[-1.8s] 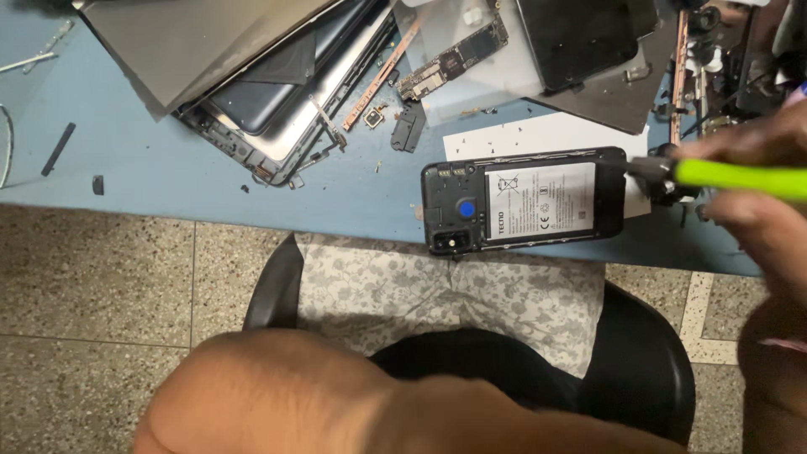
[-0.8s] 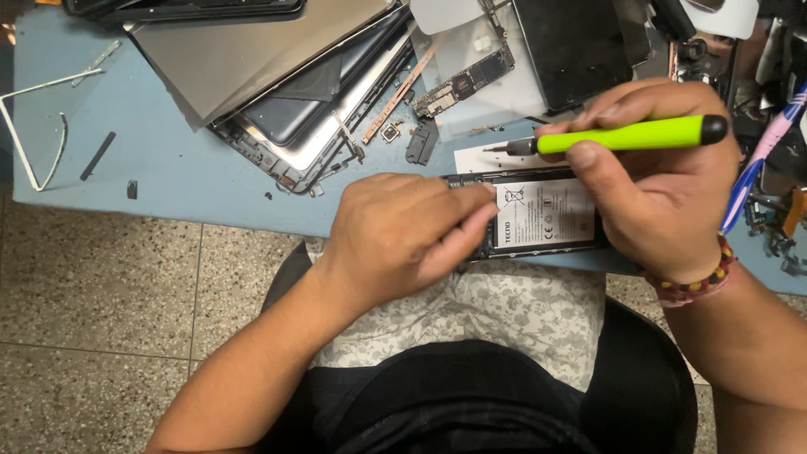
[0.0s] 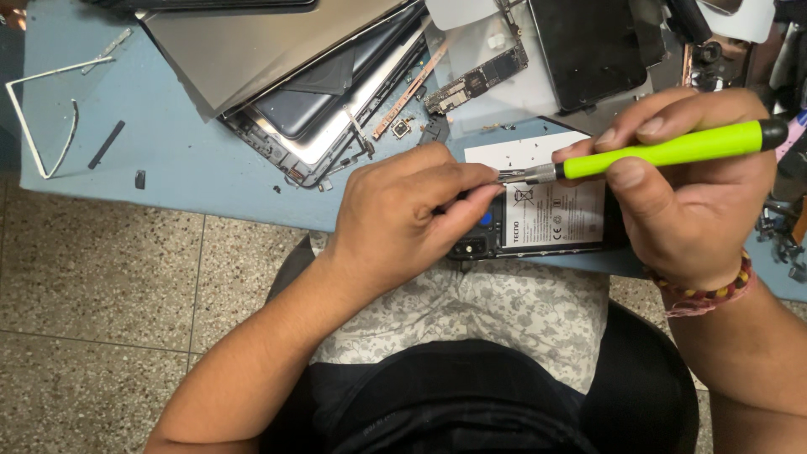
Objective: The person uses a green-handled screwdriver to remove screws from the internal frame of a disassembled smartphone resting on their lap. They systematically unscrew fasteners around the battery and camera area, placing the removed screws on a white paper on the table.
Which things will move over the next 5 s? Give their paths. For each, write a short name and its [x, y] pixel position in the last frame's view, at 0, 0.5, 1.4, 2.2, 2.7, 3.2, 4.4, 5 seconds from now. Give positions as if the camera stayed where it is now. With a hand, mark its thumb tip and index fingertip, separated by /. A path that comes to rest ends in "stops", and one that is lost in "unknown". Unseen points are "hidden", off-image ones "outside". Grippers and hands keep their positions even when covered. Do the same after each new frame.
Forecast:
green-handled screwdriver: [646, 156] [654, 175] [740, 286] [706, 278] [713, 264] [708, 267] [678, 267] [707, 272]
left hand: [493, 198]/[488, 181] [504, 211]/[499, 164] [507, 223]/[500, 178] [506, 223]/[497, 181] [503, 222]/[494, 183] [501, 220]/[492, 190] outside/[465, 447] [528, 278]/[495, 254]
right hand: [623, 165]/[653, 133] [630, 188]/[663, 151] [717, 294]/[764, 252] [682, 283]/[690, 264] [687, 280]/[692, 258] [686, 297]/[705, 259] [676, 278]/[670, 258] [701, 296]/[699, 261]

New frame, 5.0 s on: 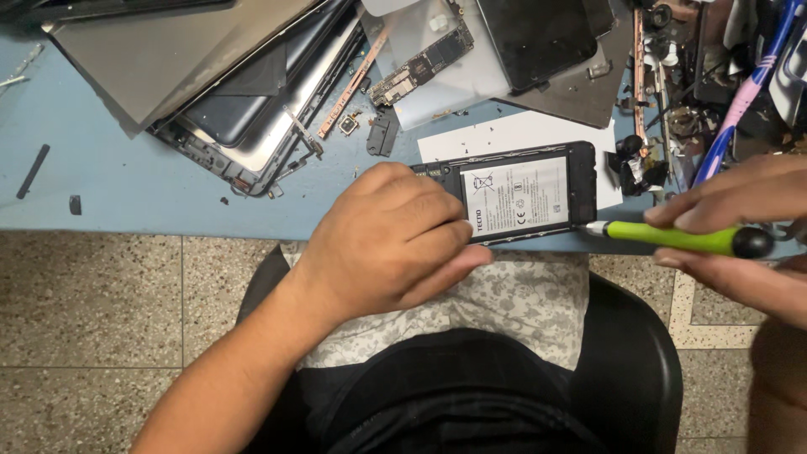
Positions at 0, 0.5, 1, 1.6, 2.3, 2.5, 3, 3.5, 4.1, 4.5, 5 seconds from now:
green-handled screwdriver: [675, 237] [619, 114] [629, 127] [624, 171] [616, 205] [631, 206] [719, 214] [711, 207] [712, 203] [706, 197] [684, 195]
left hand: [492, 263]/[458, 241] [483, 249]/[458, 235] [474, 223]/[460, 207] [463, 215]/[464, 200] [465, 216]/[455, 201] [470, 219]/[461, 184] [472, 229]/[463, 204] [476, 230]/[462, 205] stops
right hand: [671, 261]/[666, 227] [622, 133]/[665, 95] [635, 136]/[678, 96] [635, 170]/[664, 132] [614, 217]/[660, 180] [625, 209]/[668, 176] [720, 221]/[745, 184] [698, 227]/[722, 174] [716, 185]/[727, 157] [718, 185]/[721, 154] [755, 186]/[694, 170]

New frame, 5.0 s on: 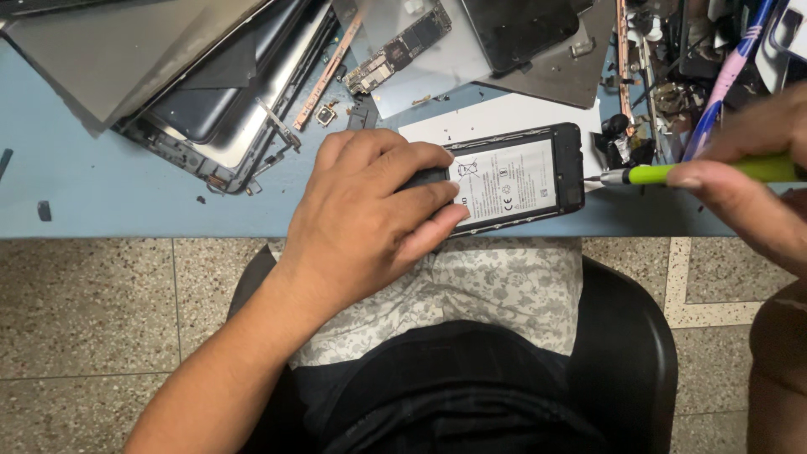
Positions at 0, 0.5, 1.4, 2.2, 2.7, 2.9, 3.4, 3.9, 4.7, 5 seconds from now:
green-handled screwdriver: [675, 174] [688, 179] [681, 179] [659, 105] [564, 95] [559, 96] [587, 152] [588, 178] stops
left hand: [459, 220]/[445, 197] [458, 219]/[445, 193] [459, 220]/[447, 195] [459, 213]/[444, 198] [457, 210]/[445, 195] [457, 209]/[445, 195] [443, 188]/[429, 153] [437, 187]/[438, 169] stops
right hand: [745, 162]/[684, 148] [722, 191]/[669, 162] [725, 198]/[673, 163] [652, 123]/[678, 82] [557, 103]/[588, 75] [553, 107]/[585, 75] [587, 164]/[611, 128] [586, 195]/[614, 154] stops

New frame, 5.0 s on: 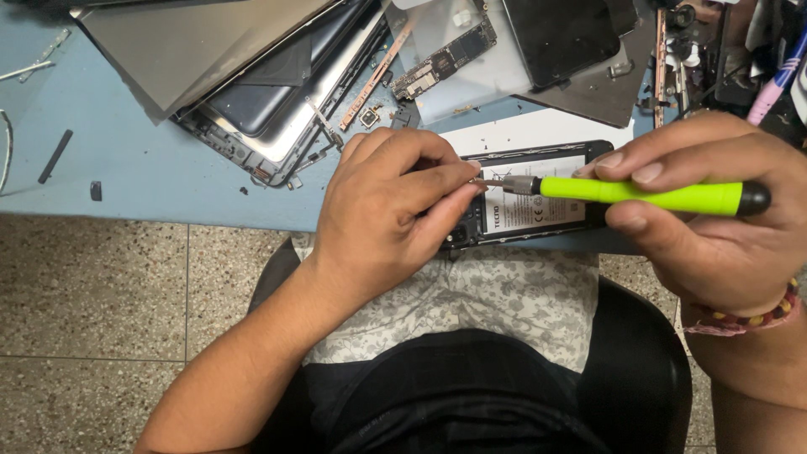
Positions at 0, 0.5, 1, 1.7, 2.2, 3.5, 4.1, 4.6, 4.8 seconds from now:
green-handled screwdriver: [625, 193] [621, 195] [607, 200] [579, 185] [580, 162] [606, 158] [612, 169] [583, 217] [573, 217]
left hand: [475, 195]/[473, 180] [469, 194]/[471, 180] [471, 197]/[470, 180] [467, 167]/[472, 140] [462, 156]/[466, 125] [468, 160]/[470, 125] [450, 166]/[466, 114] [448, 177]/[463, 123] [449, 177]/[463, 127]
right hand: [620, 210]/[653, 173] [618, 212]/[648, 175] [594, 215]/[628, 179] [557, 208]/[593, 172] [563, 177]/[593, 150] [596, 169]/[632, 138] [597, 186]/[636, 139] [564, 233]/[589, 167] [558, 238]/[573, 172]

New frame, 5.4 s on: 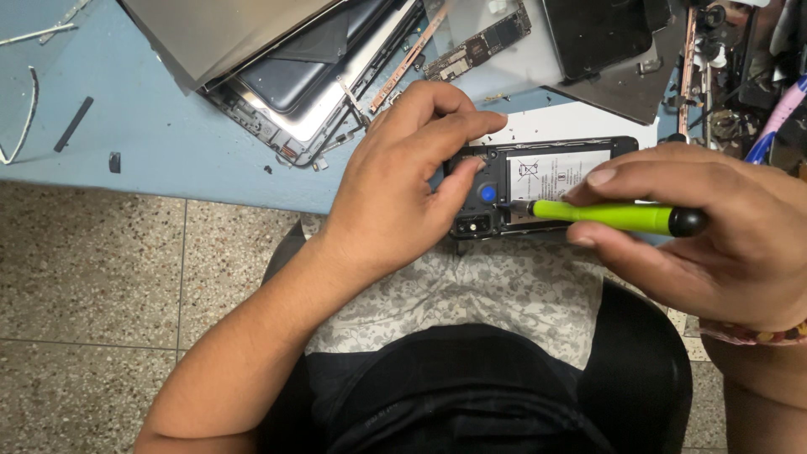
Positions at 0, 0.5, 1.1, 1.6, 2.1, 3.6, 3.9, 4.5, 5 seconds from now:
green-handled screwdriver: [599, 214] [586, 205] [582, 198] [580, 198] [586, 194] [591, 198] [605, 202] [638, 187] [647, 164]
opened black smartphone with white Tecno battery: [545, 188] [545, 189] [547, 190] [546, 191] [547, 190] [549, 191] [563, 192] [569, 189] [569, 188]
left hand: [477, 166]/[493, 124] [476, 166]/[494, 127] [476, 168]/[494, 130] [475, 167]/[493, 130] [476, 168]/[493, 132] [449, 251]/[457, 196] [463, 253]/[473, 203] [474, 253]/[478, 199] [476, 252]/[478, 199]
right hand: [578, 238]/[603, 180] [571, 234]/[595, 194] [567, 234]/[571, 173] [576, 239]/[581, 181] [576, 229]/[585, 183] [593, 234]/[593, 179] [588, 240]/[586, 180] [610, 201]/[635, 145] [613, 187]/[666, 118]

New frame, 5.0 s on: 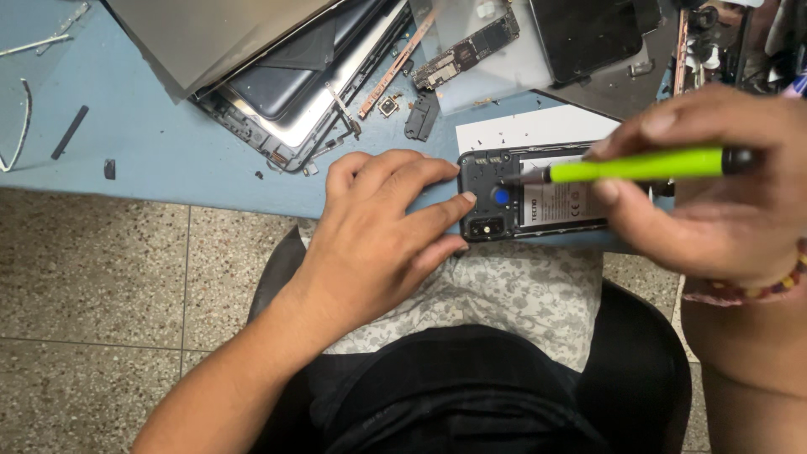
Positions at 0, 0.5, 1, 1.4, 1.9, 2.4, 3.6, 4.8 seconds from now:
green-handled screwdriver: [630, 166] [599, 128] [620, 145] [624, 158] [613, 180] [594, 211] [555, 219] [553, 218]
left hand: [465, 255]/[466, 202] [466, 262]/[464, 205] [470, 206]/[473, 176] [470, 213]/[473, 193] [469, 217]/[465, 182] [467, 245]/[462, 147] [465, 244]/[463, 162] [326, 258]/[345, 249]
right hand: [599, 190]/[648, 121] [585, 144]/[637, 90] [611, 147]/[669, 95] [613, 162]/[675, 115] [596, 188]/[664, 142] [572, 219]/[606, 170] [552, 253]/[558, 214] [542, 253]/[552, 213]

